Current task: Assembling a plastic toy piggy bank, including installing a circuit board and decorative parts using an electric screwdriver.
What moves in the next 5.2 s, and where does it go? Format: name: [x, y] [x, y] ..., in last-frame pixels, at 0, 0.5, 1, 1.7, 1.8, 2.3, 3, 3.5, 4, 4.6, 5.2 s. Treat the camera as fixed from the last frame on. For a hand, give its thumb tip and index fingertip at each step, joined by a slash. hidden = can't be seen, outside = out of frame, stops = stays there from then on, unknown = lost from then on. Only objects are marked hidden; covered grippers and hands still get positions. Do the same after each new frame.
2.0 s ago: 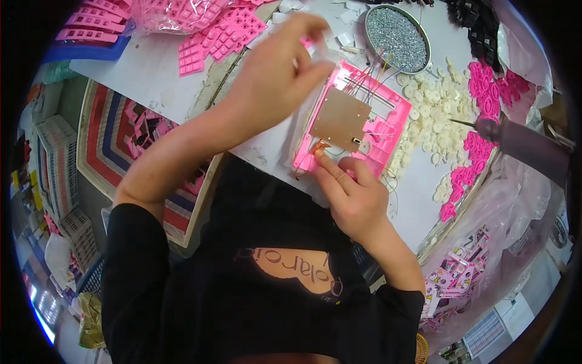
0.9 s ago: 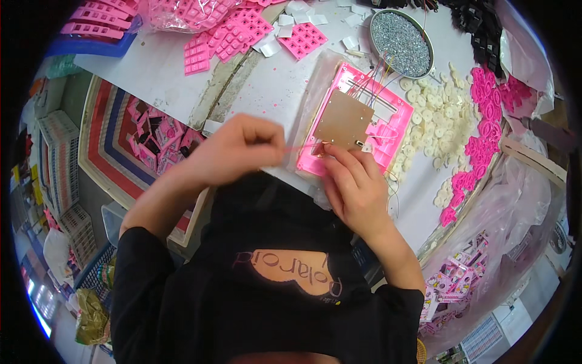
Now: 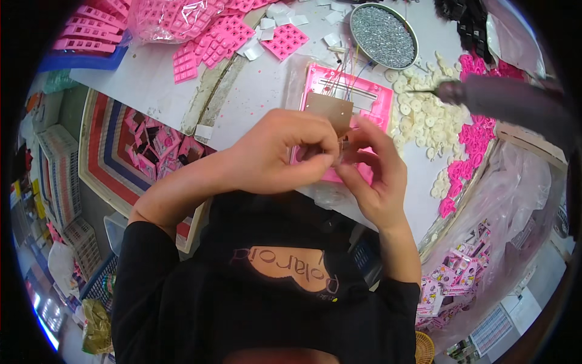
left hand: [317, 156]/[324, 159] [294, 173]/[311, 155] [321, 194]/[338, 181] [311, 183]/[333, 178] [313, 187]/[344, 184] [317, 191]/[351, 183] [351, 76]/[356, 66] [340, 77]/[347, 66] [345, 78]/[340, 66] [348, 89]/[350, 85] [345, 116]/[348, 114]
right hand: [336, 164]/[344, 137] [366, 177]/[365, 169] [358, 199]/[357, 192] [353, 188]/[361, 179] [353, 186]/[361, 179] [367, 127]/[369, 122] [332, 122]/[327, 109] [365, 77]/[369, 72] [357, 55]/[358, 52] [363, 130]/[365, 128] [361, 137]/[367, 132]

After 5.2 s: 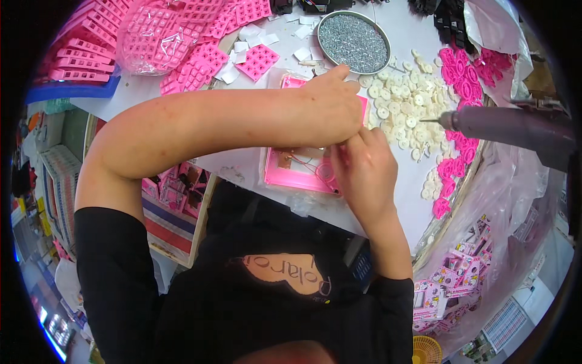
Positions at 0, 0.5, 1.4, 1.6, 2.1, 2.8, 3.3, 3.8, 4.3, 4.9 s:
black plastic latch module: hidden hidden hidden hidden hidden hidden hidden [369, 67] [303, 128] [300, 153]
left hand: [323, 127]/[326, 124] [331, 109]/[324, 104] [331, 103]/[328, 100] [312, 70]/[303, 65] [317, 96]/[320, 89] [315, 109]/[315, 105] [310, 116]/[310, 112] [286, 101]/[288, 97] [292, 102]/[291, 98] [284, 99]/[283, 96]
right hand: [339, 145]/[343, 140] [341, 120]/[344, 112] [336, 143]/[333, 117] [337, 144]/[333, 122] [331, 95]/[336, 93] [336, 126]/[333, 102] outside [361, 75]/[373, 46] [312, 152]/[311, 105] [319, 157]/[301, 124]

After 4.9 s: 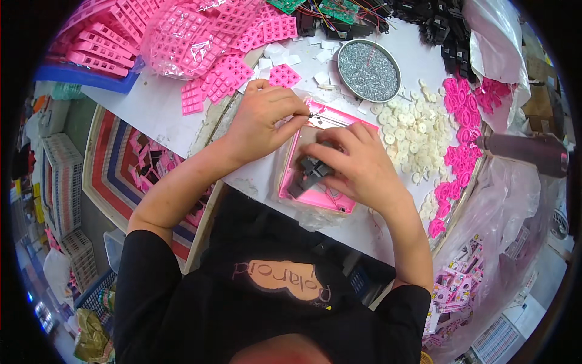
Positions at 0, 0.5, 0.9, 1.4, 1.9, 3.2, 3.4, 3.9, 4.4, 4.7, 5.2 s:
black plastic latch module: [312, 171] [326, 148] [328, 153] [334, 160] [325, 155] [325, 157] [323, 157] [330, 156] stops
electric screwdriver: [526, 150] [526, 150] [526, 150] [526, 150] [526, 150] [526, 150] [526, 150] [526, 150] [494, 130] [485, 179] [459, 212]
left hand: [302, 120]/[301, 116] [313, 125]/[318, 120] [316, 140]/[321, 133] [307, 151]/[311, 144] [318, 144]/[313, 137] [319, 143]/[312, 140] [318, 145]/[311, 141] [353, 77]/[349, 74] [370, 68]/[366, 66] [344, 148]/[349, 139] [330, 182]/[346, 163]
right hand: [330, 177]/[317, 145] [327, 170]/[333, 135] [340, 172]/[346, 140] [337, 172]/[334, 145] [341, 172]/[332, 149] [340, 177]/[336, 151] [342, 178]/[336, 150] [493, 235]/[520, 224] [465, 102]/[463, 72] [467, 183]/[480, 117] [415, 234]/[436, 174]

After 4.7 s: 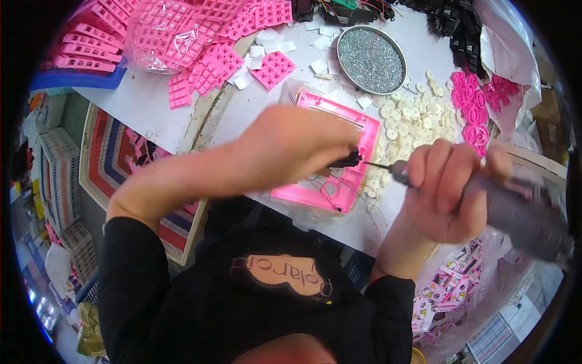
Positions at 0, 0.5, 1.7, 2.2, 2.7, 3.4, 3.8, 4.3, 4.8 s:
black plastic latch module: [346, 159] [346, 159] [329, 153] [332, 156] [334, 155] [332, 156] [337, 141] [339, 121] [342, 116]
electric screwdriver: [496, 202] [462, 242] [423, 224] [411, 241] [406, 250] [451, 204] [510, 139] stops
left hand: [340, 146]/[347, 137] [325, 181]/[342, 162] [317, 174]/[315, 141] [318, 177]/[316, 146] [318, 177]/[318, 149] [316, 176]/[315, 152] [317, 171]/[311, 128] [314, 160]/[324, 115] [327, 114]/[330, 94]
right hand: [475, 205]/[498, 130] [411, 262]/[443, 201] [361, 209]/[383, 163] [346, 224]/[370, 187] [332, 228]/[356, 201] [356, 200]/[372, 132] [350, 163]/[353, 130] [356, 128]/[369, 108] [439, 178]/[472, 174]

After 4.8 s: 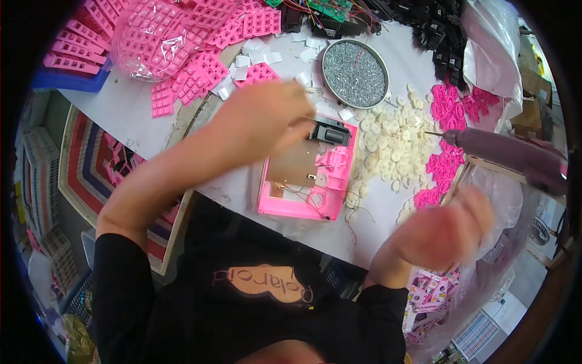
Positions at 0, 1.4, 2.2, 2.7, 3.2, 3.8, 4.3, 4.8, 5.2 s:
pink panel with circuit board and wires: [307, 167] [307, 167] [184, 162] hidden hidden hidden hidden hidden hidden
black plastic latch module: [327, 131] [338, 136] [164, 112] hidden hidden hidden hidden hidden hidden
electric screwdriver: [509, 153] [470, 175] [519, 162] stops
pink wheel-shaped knob: hidden hidden hidden [468, 159] [333, 204] [322, 178] [318, 180] [323, 177] [323, 177]
empty pink panel with keypad grid: hidden hidden hidden hidden hidden hidden hidden [168, 36] [193, 125]
left hand: [313, 129]/[318, 109] [328, 149]/[330, 130] [159, 134]/[168, 106] [206, 196]/[219, 174] [319, 216]/[311, 205] [287, 215]/[311, 185] unknown
right hand: [420, 195]/[451, 193] [426, 140]/[442, 127] [452, 136]/[460, 120] [454, 157]/[466, 150] [341, 194]/[348, 190] [331, 172]/[339, 160] [331, 175]/[336, 162] [400, 183]/[410, 174] [458, 243]/[454, 245]

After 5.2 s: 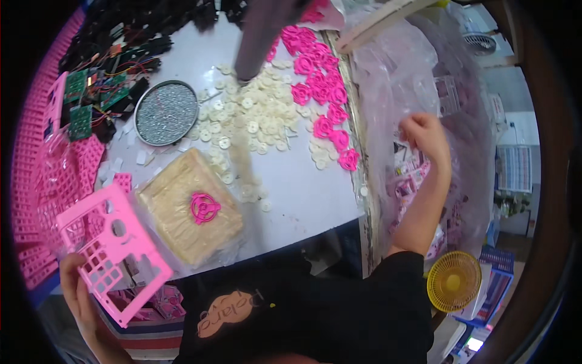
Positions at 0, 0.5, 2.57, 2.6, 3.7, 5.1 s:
empty pink panel with keypad grid: [114, 253] [171, 212] [195, 196] [197, 195] [180, 218] [160, 215]
printed cartoon face card: hidden hidden [194, 189] [197, 188] [165, 221] [158, 228]
left hand: [85, 275]/[82, 260] [138, 232]/[134, 210] [181, 207]/[145, 179] [185, 207]/[148, 179] [185, 238]/[117, 205] [113, 225]/[120, 207]
right hand: [402, 126]/[402, 130] [421, 182]/[422, 168] [230, 181]/[236, 158] [224, 179]/[229, 156] [186, 224]/[188, 185] [181, 235]/[165, 184]

